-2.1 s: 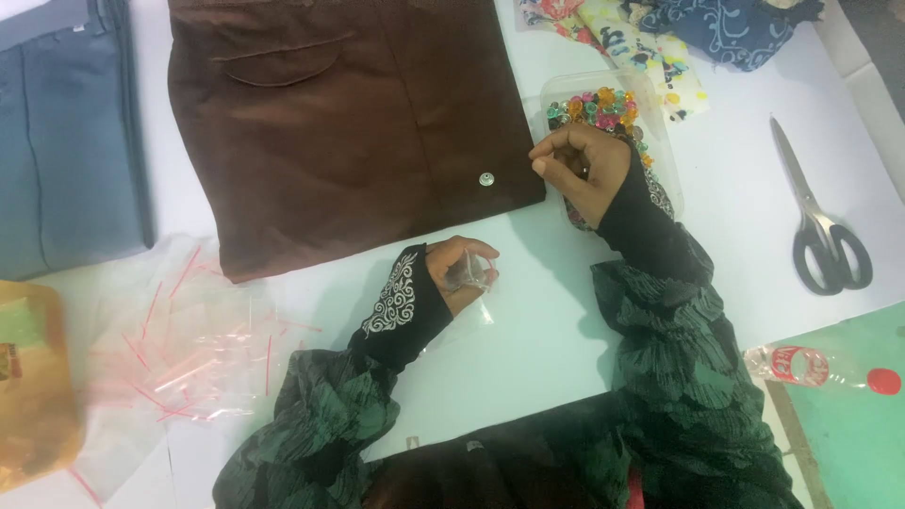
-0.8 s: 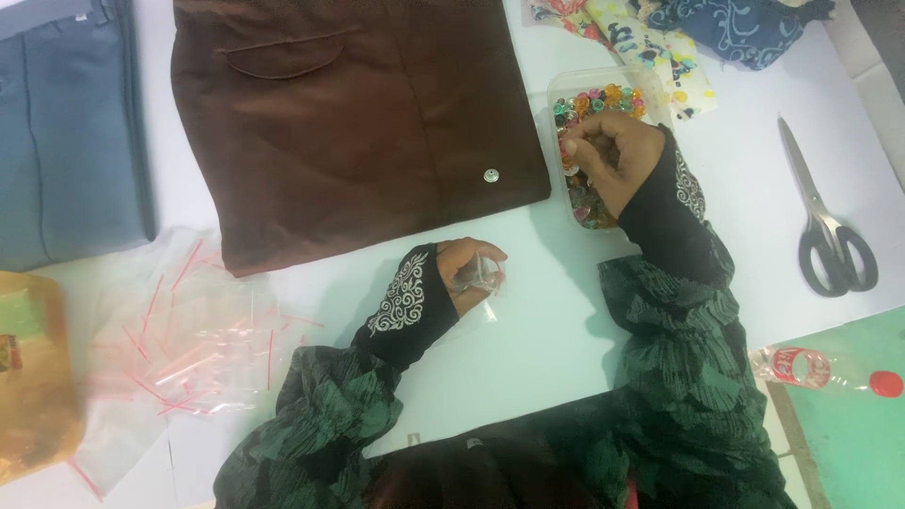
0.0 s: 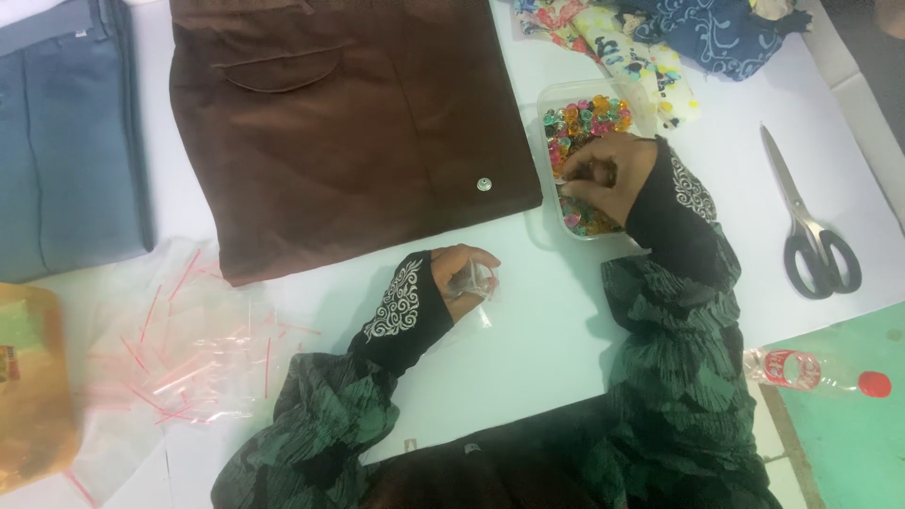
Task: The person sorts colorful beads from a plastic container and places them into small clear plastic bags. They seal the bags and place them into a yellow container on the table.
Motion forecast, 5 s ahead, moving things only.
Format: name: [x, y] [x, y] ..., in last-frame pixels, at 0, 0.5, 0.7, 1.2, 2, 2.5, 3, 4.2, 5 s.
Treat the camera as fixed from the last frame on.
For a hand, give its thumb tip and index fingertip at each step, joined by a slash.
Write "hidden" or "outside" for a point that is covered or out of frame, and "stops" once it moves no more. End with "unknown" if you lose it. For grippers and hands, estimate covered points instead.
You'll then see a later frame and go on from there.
clear container of colorful beads: [597, 156] [597, 156] [597, 156] [597, 156] [597, 156] [592, 163] [591, 172] [598, 267] [598, 267]
round silver button: [484, 184] [484, 184] [484, 184] [490, 181] [502, 174] hidden hidden hidden hidden
left hand: [492, 286]/[496, 265] [494, 284]/[491, 268] [494, 289]/[498, 268] [489, 284]/[490, 270] [491, 290]/[493, 268] [493, 290]/[496, 270] [496, 290]/[498, 267] [485, 273]/[487, 255] [512, 286]/[512, 266]
right hand: [561, 182]/[564, 168] [565, 164]/[563, 163] [572, 140]/[568, 128] [494, 214]/[485, 194] [505, 166]/[494, 158] [618, 114]/[651, 80] [625, 132]/[628, 124] [617, 217]/[594, 210] [663, 224]/[645, 218]

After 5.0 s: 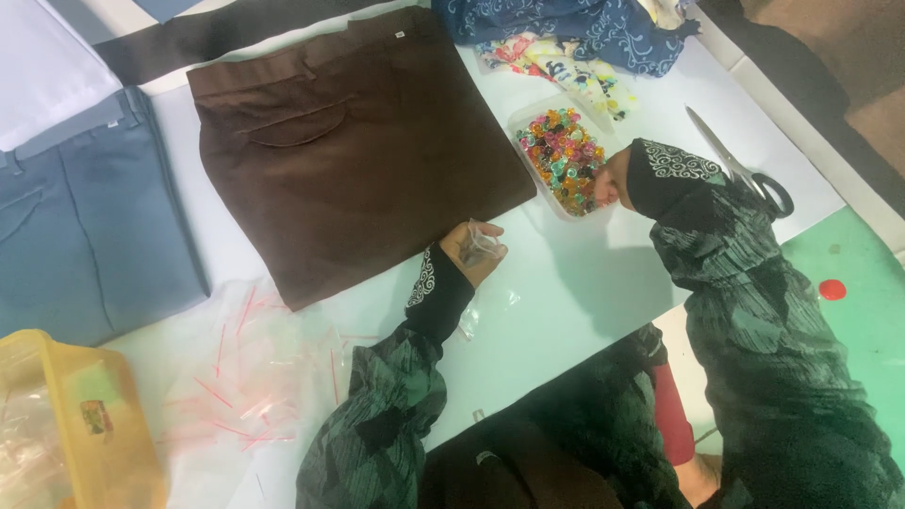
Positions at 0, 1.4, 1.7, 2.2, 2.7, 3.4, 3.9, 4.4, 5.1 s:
small clear plastic bag: [478, 246] [479, 234] [493, 236] [499, 237] [494, 245] [473, 245] [466, 247] [460, 245] [447, 262]
small silvery beads: hidden hidden [505, 217] hidden hidden [485, 186] [462, 241] hidden hidden
left hand: [501, 250]/[498, 232] [490, 238]/[503, 225] [518, 242]/[507, 227] [523, 242]/[511, 231] [529, 228]/[508, 221] [493, 241]/[483, 220] [477, 258]/[465, 245] [422, 293]/[414, 286] [468, 249]/[464, 248]
right hand: [616, 193]/[600, 192] [582, 160]/[581, 167] [502, 210]/[503, 208] [490, 230]/[491, 231] [483, 234]/[481, 234] [491, 198]/[472, 155] [455, 230]/[432, 208] [448, 231]/[423, 213] [453, 239]/[438, 225]

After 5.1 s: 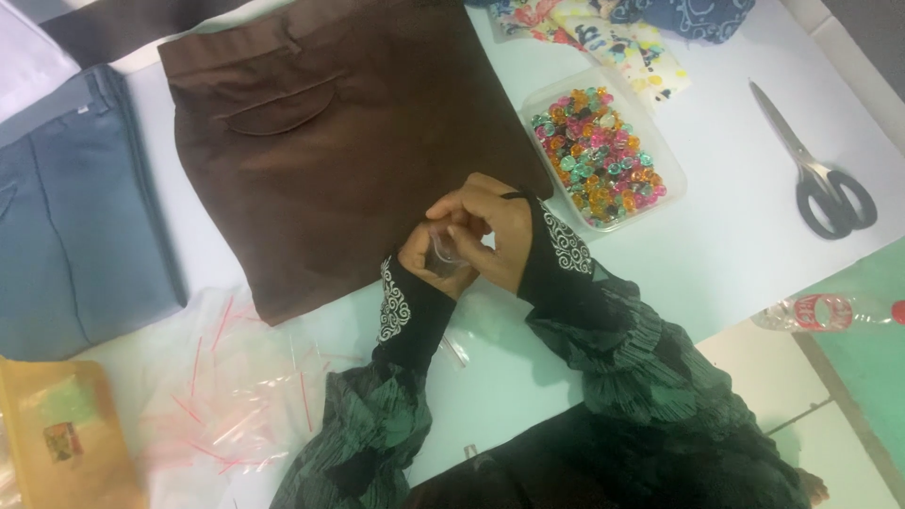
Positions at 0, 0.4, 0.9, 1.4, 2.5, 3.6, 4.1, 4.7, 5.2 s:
small clear plastic bag: [447, 249] [439, 247] [431, 251] [430, 263] [436, 261] [440, 259] stops
left hand: [469, 235]/[465, 235] [474, 241]/[459, 229] [466, 240]/[455, 230] [464, 251]/[452, 242] [468, 254]/[458, 243] stops
right hand: [449, 229]/[432, 215] [516, 127]/[496, 122] [584, 158]/[556, 140] [576, 125]/[558, 122] [553, 163]/[550, 155] [532, 157]/[529, 138] [553, 132]/[543, 122] [537, 144]/[538, 141] [545, 121]/[545, 128]

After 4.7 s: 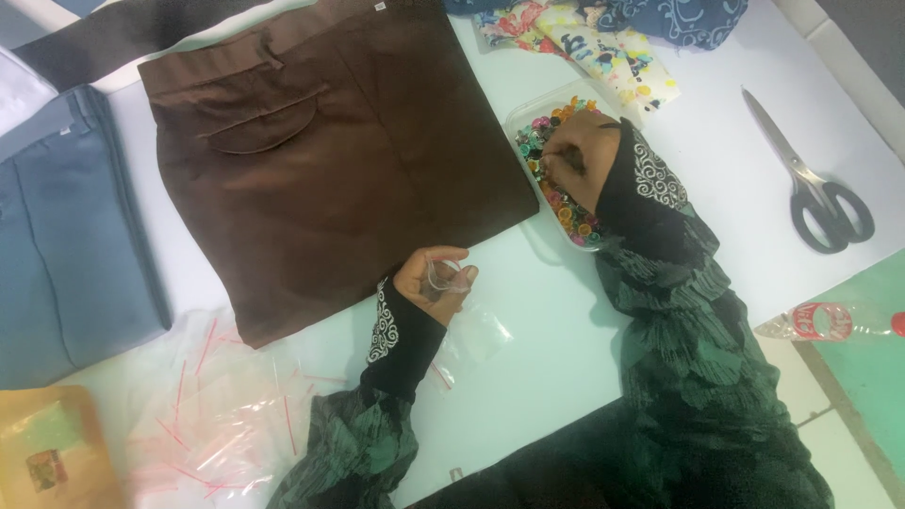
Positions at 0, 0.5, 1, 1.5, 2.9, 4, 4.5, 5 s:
small clear plastic bag: [444, 277] [448, 276] [452, 278] [461, 281] [468, 286] stops
left hand: [472, 272]/[465, 259] [476, 271]/[470, 260] [477, 270]/[471, 259] [483, 273]/[480, 262] [497, 285]/[495, 269] [497, 288]/[496, 270] [495, 289]/[494, 270] [497, 289]/[489, 274]
right hand: [541, 158]/[542, 155] [550, 135]/[550, 142] [553, 157]/[554, 151] [547, 146]/[546, 145] [537, 156]/[535, 138] [540, 157]/[544, 149] [538, 156]/[543, 152] [540, 156]/[536, 144]

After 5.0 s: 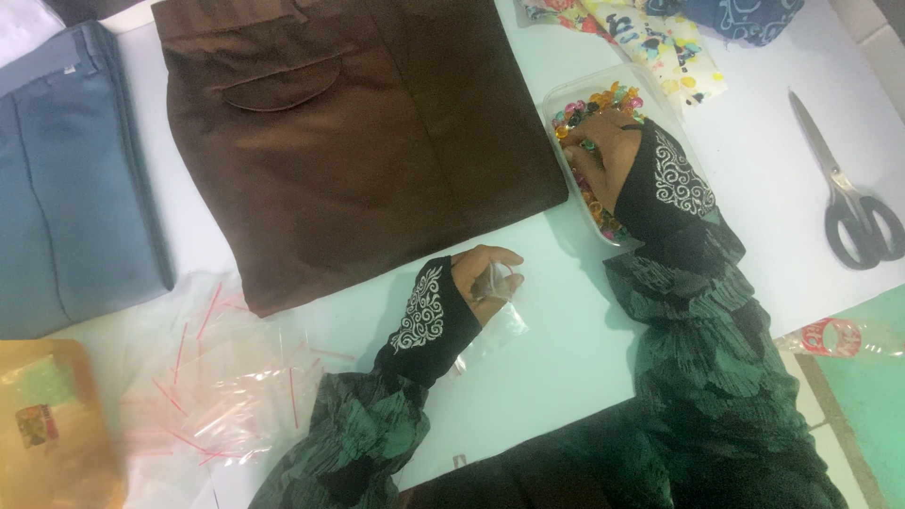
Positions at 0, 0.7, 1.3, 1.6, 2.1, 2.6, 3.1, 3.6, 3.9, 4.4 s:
small clear plastic bag: [493, 283] [491, 286] [465, 275] [442, 263] [443, 259] [447, 257] [448, 259] [455, 263] [455, 270] [458, 276]
clear container of colorful beads: [614, 154] [612, 162] [606, 166] [604, 162] [604, 162] [604, 162] [604, 162] [604, 162] [607, 177] [594, 177]
left hand: [520, 282]/[512, 265] [517, 286]/[514, 266] [494, 269]/[490, 254] [479, 258]/[473, 243] [479, 252]/[473, 239] [484, 253]/[476, 240] [483, 254]/[476, 239] [490, 259]/[483, 249] [488, 264]/[482, 254] [491, 273]/[483, 257]
right hand: [575, 148]/[571, 134] [628, 107]/[618, 103] [639, 107]/[628, 100] [624, 98]/[610, 96] [572, 132]/[570, 128] [560, 150]/[561, 138] [569, 139]/[564, 135] [703, 72]/[694, 78] [680, 92]/[673, 94] [599, 235]/[608, 221]

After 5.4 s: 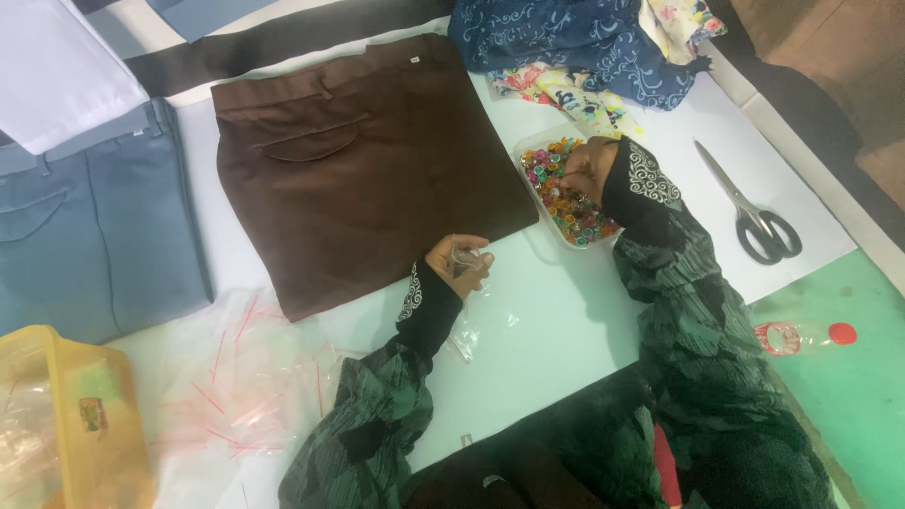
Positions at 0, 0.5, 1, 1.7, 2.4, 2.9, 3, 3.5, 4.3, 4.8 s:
right hand: [558, 178]/[563, 175] [587, 198]/[585, 192] [569, 195]/[573, 187] [562, 179]/[568, 178] [576, 185]/[566, 190] [585, 155]/[572, 157] [585, 153]/[571, 154] [579, 159]/[567, 160] stops

